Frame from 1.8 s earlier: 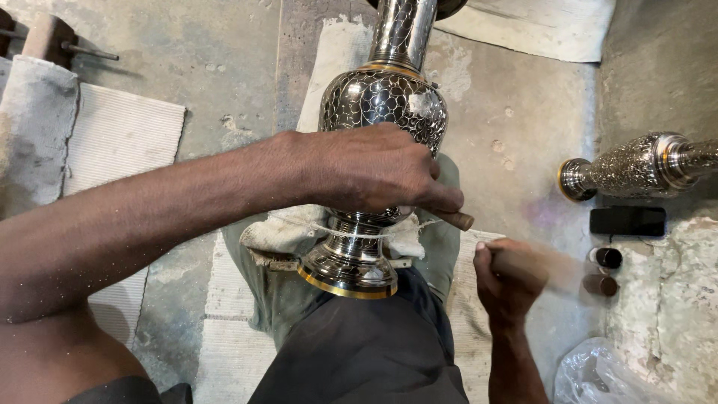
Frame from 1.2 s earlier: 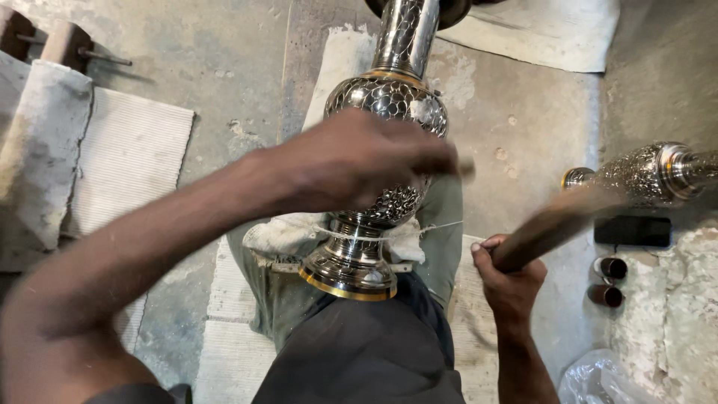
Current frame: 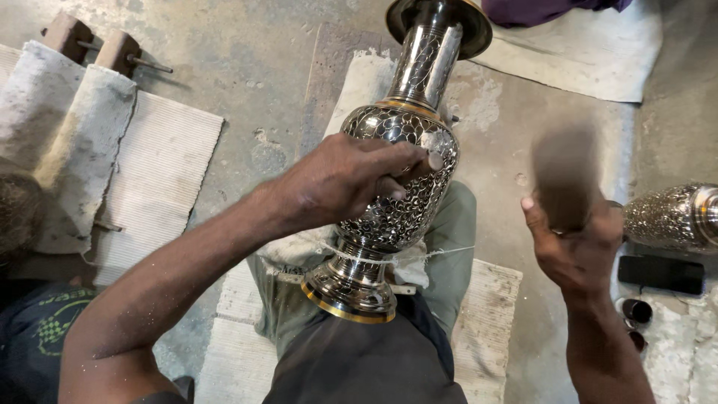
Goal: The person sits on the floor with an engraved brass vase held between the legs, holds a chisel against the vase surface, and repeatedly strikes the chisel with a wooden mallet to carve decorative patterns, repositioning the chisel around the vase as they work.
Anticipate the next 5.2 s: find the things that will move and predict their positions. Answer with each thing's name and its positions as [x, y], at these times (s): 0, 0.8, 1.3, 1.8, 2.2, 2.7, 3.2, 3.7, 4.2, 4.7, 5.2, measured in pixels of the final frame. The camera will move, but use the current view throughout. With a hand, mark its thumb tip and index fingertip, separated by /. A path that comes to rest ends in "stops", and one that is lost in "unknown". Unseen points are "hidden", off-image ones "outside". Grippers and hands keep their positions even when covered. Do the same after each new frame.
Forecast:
wooden mallet stick: [564, 177] [485, 160] [477, 174] [623, 166] [507, 161] [535, 164] [617, 152] [630, 164] [510, 166] [643, 140] [488, 142]
small metal chisel: [418, 167] [420, 177] [424, 175] [427, 173] [433, 174] [435, 178] [437, 182] [434, 176] [413, 159] [429, 155] [424, 159]
left hand: [398, 183]/[428, 164] [389, 186]/[426, 172] [390, 186]/[435, 167] [396, 181]/[428, 166] [390, 176]/[432, 168] [404, 172]/[442, 169] [401, 173]/[439, 175] [405, 182]/[441, 169] [405, 171]/[422, 153] [413, 178]/[436, 151] [410, 177]/[432, 150]
right hand: [531, 205]/[552, 202] [524, 186]/[536, 182] [529, 190]/[540, 185] [532, 184]/[544, 187] [534, 190]/[544, 187] [534, 191]/[551, 185] [535, 189]/[556, 175] [544, 186]/[562, 180] [564, 193]/[574, 185] [537, 188]/[557, 181] [544, 178]/[558, 163]

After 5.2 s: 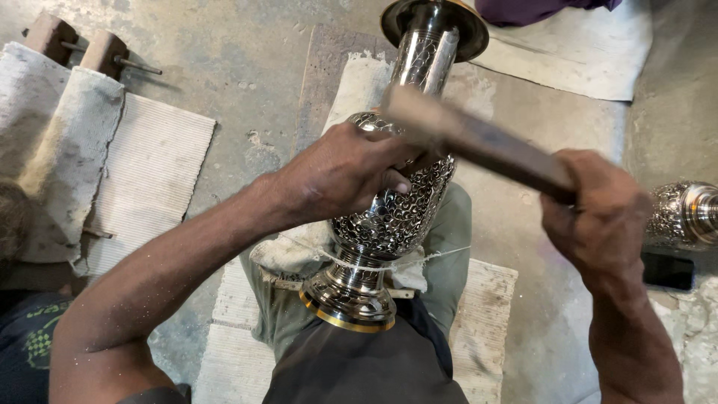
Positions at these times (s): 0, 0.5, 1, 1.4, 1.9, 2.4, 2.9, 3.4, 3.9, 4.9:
wooden mallet stick: [482, 144] [485, 146] [545, 161] [546, 176] [638, 189] [571, 208] [662, 223] [635, 196] [593, 206] [539, 196]
small metal chisel: [420, 164] [422, 165] [431, 169] [436, 176] [443, 184] [445, 184] [445, 176] [448, 176] [447, 168] [431, 128]
left hand: [406, 182]/[429, 155] [408, 181]/[434, 156] [404, 183]/[439, 158] [398, 176]/[444, 166] [410, 186]/[445, 171] [418, 171]/[454, 171] [406, 173]/[457, 166] [422, 167]/[458, 163] [420, 169]/[456, 157] [421, 151]/[452, 122]
right hand: [538, 179]/[551, 165] [534, 183]/[549, 167] [533, 182]/[547, 174] [531, 188]/[546, 179] [538, 199]/[555, 187] [557, 209]/[571, 207] [557, 218]/[575, 209] [568, 212]/[576, 214] [569, 218]/[583, 217] [560, 227]/[579, 213]

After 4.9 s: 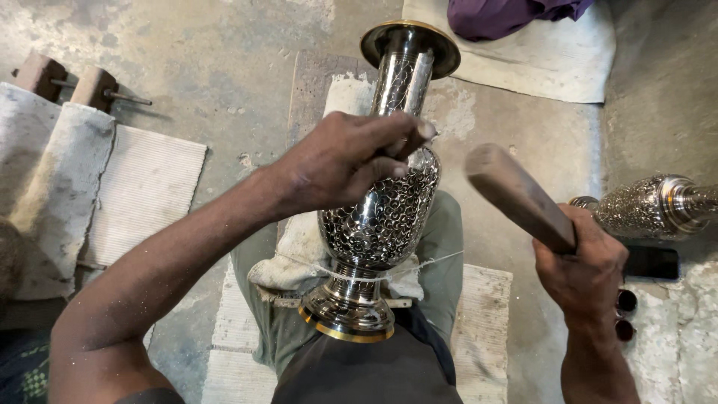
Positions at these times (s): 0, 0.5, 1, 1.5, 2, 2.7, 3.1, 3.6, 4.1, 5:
wooden mallet stick: [519, 199] [517, 255] [464, 130] [486, 62] [424, 100] [467, 79] [400, 134] [489, 71] [415, 89] [422, 123]
small metal chisel: [409, 143] [415, 146] [380, 142] [368, 152] [369, 157] [375, 161] [375, 162] [370, 156] [375, 155] [366, 156]
left hand: [403, 164]/[428, 136] [404, 179]/[420, 136] [384, 174]/[385, 126] [374, 178]/[375, 129] [372, 184]/[375, 140] [376, 190]/[375, 157] [376, 186]/[383, 143] [372, 184]/[379, 136] [374, 181]/[383, 139] [379, 178]/[375, 152]
right hand: [541, 227]/[558, 212] [524, 232]/[563, 217] [515, 185]/[530, 166] [493, 157]/[512, 142] [479, 151]/[494, 142] [478, 153]/[491, 145] [490, 166]/[498, 151] [487, 153]/[503, 140] [486, 165]/[487, 147] [507, 166]/[512, 140]

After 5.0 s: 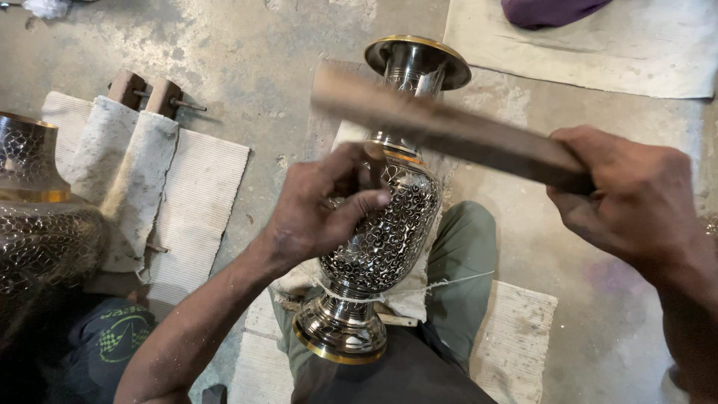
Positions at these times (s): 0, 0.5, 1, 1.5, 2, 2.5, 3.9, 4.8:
wooden mallet stick: [451, 129] [492, 84] [440, 140] [531, 82] [500, 77] [441, 126] [450, 99] [421, 138]
small metal chisel: [376, 171] [397, 174] [395, 175] [394, 165] [392, 163] [390, 163] [375, 172] [375, 181]
left hand: [388, 194]/[385, 167] [397, 204]/[405, 159] [394, 199]/[404, 154] [396, 196]/[406, 146] [393, 194]/[401, 148] [396, 196]/[384, 177] [376, 201]/[381, 157] [377, 205]/[376, 179]
right hand: [551, 180]/[558, 150] [536, 170]/[562, 151] [543, 181]/[553, 168] [537, 176]/[552, 156] [543, 169]/[550, 131] [549, 177]/[544, 142] [518, 178]/[523, 161] [523, 167]/[529, 164]

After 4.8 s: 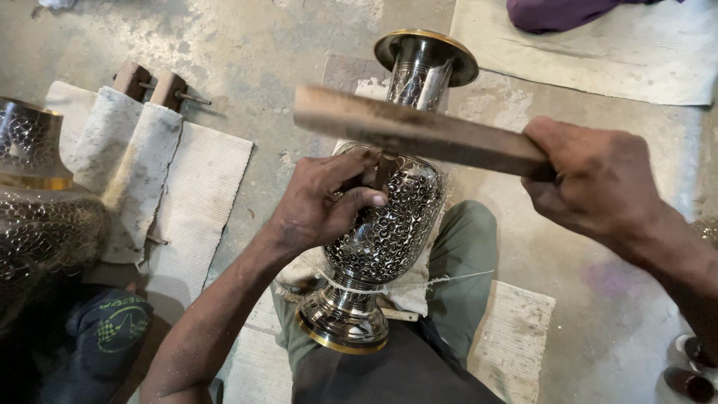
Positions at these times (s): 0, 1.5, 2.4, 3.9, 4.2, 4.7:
wooden mallet stick: [426, 135] [449, 62] [430, 65] [494, 85] [466, 99] [519, 74]
small metal chisel: [381, 174] [381, 139] [382, 140] [397, 153] [398, 151] [403, 153]
left hand: [383, 198]/[383, 171] [396, 163]/[386, 119] [385, 159]/[385, 123] [387, 179]/[400, 145] [392, 179]/[400, 146] [397, 179]/[403, 149]
right hand: [527, 165]/[533, 162] [548, 133]/[547, 98] [527, 135]/[520, 106] [507, 167]/[525, 144] [520, 153]/[532, 136] [526, 164]/[531, 130]

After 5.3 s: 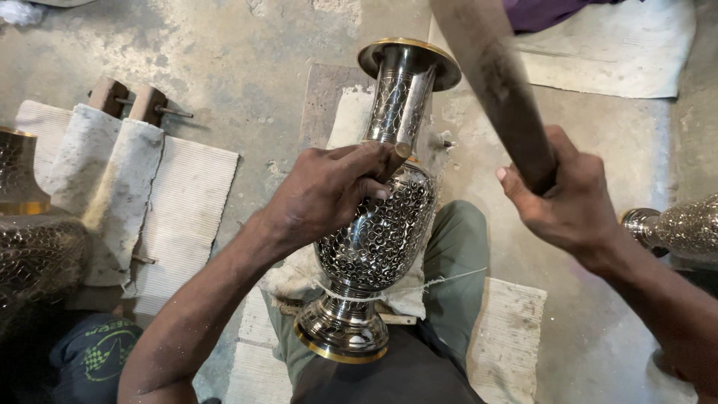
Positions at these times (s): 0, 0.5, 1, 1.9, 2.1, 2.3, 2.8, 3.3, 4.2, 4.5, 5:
wooden mallet stick: [499, 84] [464, 155] [546, 168] [578, 200] [528, 193] [568, 194] [519, 206] [617, 211] [532, 203] [549, 196] [679, 227]
small metal chisel: [393, 164] [397, 177] [405, 184] [428, 191] [431, 194] [432, 197] [423, 205] [431, 203] [426, 198] [439, 194] [445, 196]
left hand: [386, 188]/[387, 164] [394, 196]/[405, 165] [392, 202]/[419, 175] [403, 204]/[438, 183] [396, 201]/[436, 182] [406, 206]/[438, 185] [406, 202]/[442, 190] [394, 203]/[441, 193] [415, 198]/[446, 189] [408, 191]/[443, 187] [422, 203]/[442, 190]
right hand: [514, 171]/[518, 137] [546, 188]/[543, 160] [535, 219]/[556, 201] [544, 217]/[560, 215] [545, 215]/[559, 216] [548, 217]/[561, 217] [562, 221]/[574, 219] [570, 221]/[583, 221] [577, 220]/[593, 214] [585, 229]/[598, 229] [578, 230]/[591, 236]

